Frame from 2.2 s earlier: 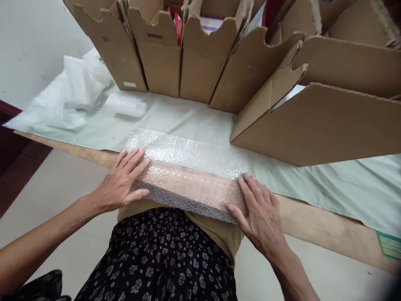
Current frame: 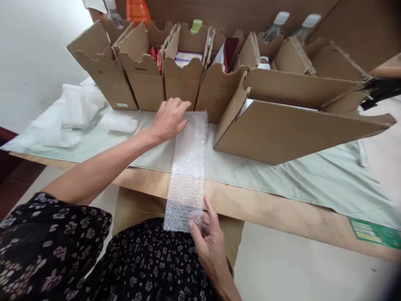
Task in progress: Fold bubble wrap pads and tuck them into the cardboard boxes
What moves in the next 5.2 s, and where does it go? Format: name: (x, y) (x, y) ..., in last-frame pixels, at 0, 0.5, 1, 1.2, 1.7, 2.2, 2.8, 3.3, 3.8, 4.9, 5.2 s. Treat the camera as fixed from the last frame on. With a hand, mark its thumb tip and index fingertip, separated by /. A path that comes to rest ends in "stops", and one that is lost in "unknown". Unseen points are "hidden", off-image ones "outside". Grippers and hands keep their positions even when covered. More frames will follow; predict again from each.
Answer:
large bubble wrap sheet: (187, 171) (185, 157) (186, 156) (186, 157) (189, 158) (190, 164) (187, 169) (188, 170) (184, 173) (192, 204) (205, 208)
left hand: (183, 123)/(188, 111) (171, 187)/(175, 161) (175, 177)/(178, 169) (176, 177)/(179, 171) (178, 187)/(177, 168) (172, 181)/(176, 171) (173, 189)/(178, 180) (175, 182)/(176, 168) (169, 181)/(165, 166) (193, 210)/(189, 175) (192, 218)/(215, 197)
right hand: (193, 222)/(201, 199) (209, 189)/(198, 174) (198, 193)/(194, 182) (193, 194)/(188, 181) (193, 187)/(190, 184) (201, 188)/(203, 175) (193, 192)/(191, 182) (194, 188)/(191, 177) (191, 187)/(189, 176) (197, 208)/(201, 186) (217, 208)/(212, 200)

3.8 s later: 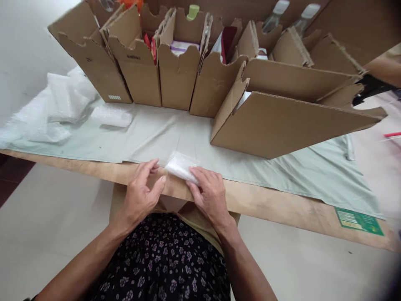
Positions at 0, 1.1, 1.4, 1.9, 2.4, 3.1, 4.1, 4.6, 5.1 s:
large bubble wrap sheet: (182, 166) (189, 197) (202, 201) outside outside (288, 80) hidden (257, 79) (257, 78)
cardboard box with white carton: (291, 113) (291, 113) (291, 113) (291, 113) (302, 114) (298, 117) (298, 118) (286, 117) (289, 117)
left hand: (166, 175)/(162, 160) (190, 203)/(186, 169) (189, 211)/(213, 190) (260, 105)/(285, 74) (253, 104)/(269, 104) (251, 110)/(270, 106) (252, 103)/(270, 100) (254, 100)/(268, 97) (254, 100)/(268, 95)
right hand: (188, 181)/(187, 169) (195, 201)/(198, 180) (215, 201)/(210, 193) outside outside (301, 76)/(319, 66) unknown

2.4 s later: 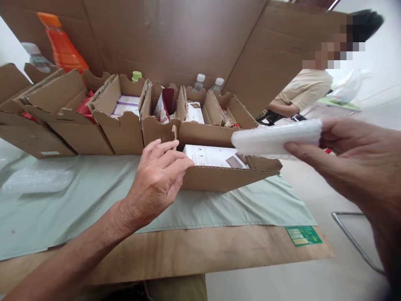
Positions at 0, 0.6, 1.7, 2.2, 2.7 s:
large bubble wrap sheet: (276, 139) (204, 141) hidden (183, 138) (181, 140)
cardboard box with white carton: (222, 165) (221, 168) (221, 167) (214, 166) (216, 167)
left hand: (180, 165)/(192, 165) (180, 170)/(193, 167) (180, 163)/(193, 159) (181, 161)/(192, 156) (181, 161)/(192, 155)
right hand: (288, 139)/(296, 137) (211, 138)/(219, 134) unknown

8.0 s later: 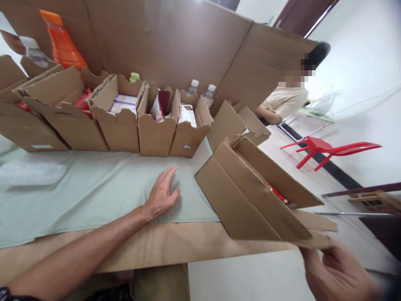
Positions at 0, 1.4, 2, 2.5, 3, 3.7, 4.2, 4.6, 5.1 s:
small bubble wrap sheet: (31, 174) (31, 174) (31, 174) (31, 174) outside (136, 240) (160, 219) (159, 213) (155, 212)
cardboard box with red snack packet: (260, 199) (169, 149) stops
left hand: (175, 190)/(176, 169) (170, 245)/(177, 230) unknown

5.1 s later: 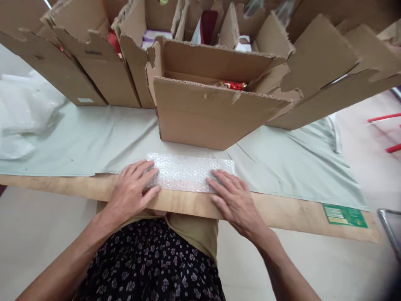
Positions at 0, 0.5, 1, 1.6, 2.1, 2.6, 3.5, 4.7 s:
small bubble wrap sheet: (190, 173) (192, 175) (193, 200) (156, 192) (142, 157) (127, 173) (130, 175) (119, 189)
left hand: (157, 184)/(160, 171) (161, 190)/(168, 182) (156, 214)/(156, 222) (132, 180)/(138, 178) (126, 148)/(121, 131) (116, 220)/(119, 187) (117, 203)/(121, 195) (107, 200)/(105, 177)
right hand: (211, 194)/(204, 181) (225, 172)/(225, 168) (215, 213)/(223, 185) (185, 232)/(195, 201) (146, 196)/(146, 182) (137, 212)/(138, 198) (141, 196)/(135, 192) (132, 197)/(125, 190)

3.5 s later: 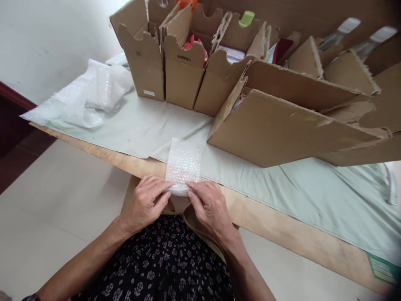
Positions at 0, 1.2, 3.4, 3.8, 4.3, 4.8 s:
small bubble wrap sheet: (183, 169) (173, 179) hidden (320, 171) (320, 171) hidden
cardboard box with red snack packet: (291, 121) (291, 121) (291, 121) (315, 145) outside outside
left hand: (168, 190)/(175, 185) (166, 185)/(159, 164) (234, 126)/(228, 93) (244, 164)/(234, 137) (274, 176)/(281, 138) (291, 178)/(297, 152)
right hand: (192, 191)/(186, 185) (184, 189)/(177, 182) (365, 162)/(357, 148) (331, 184)/(309, 180) (361, 227)/(341, 220) (340, 244)/(371, 241)

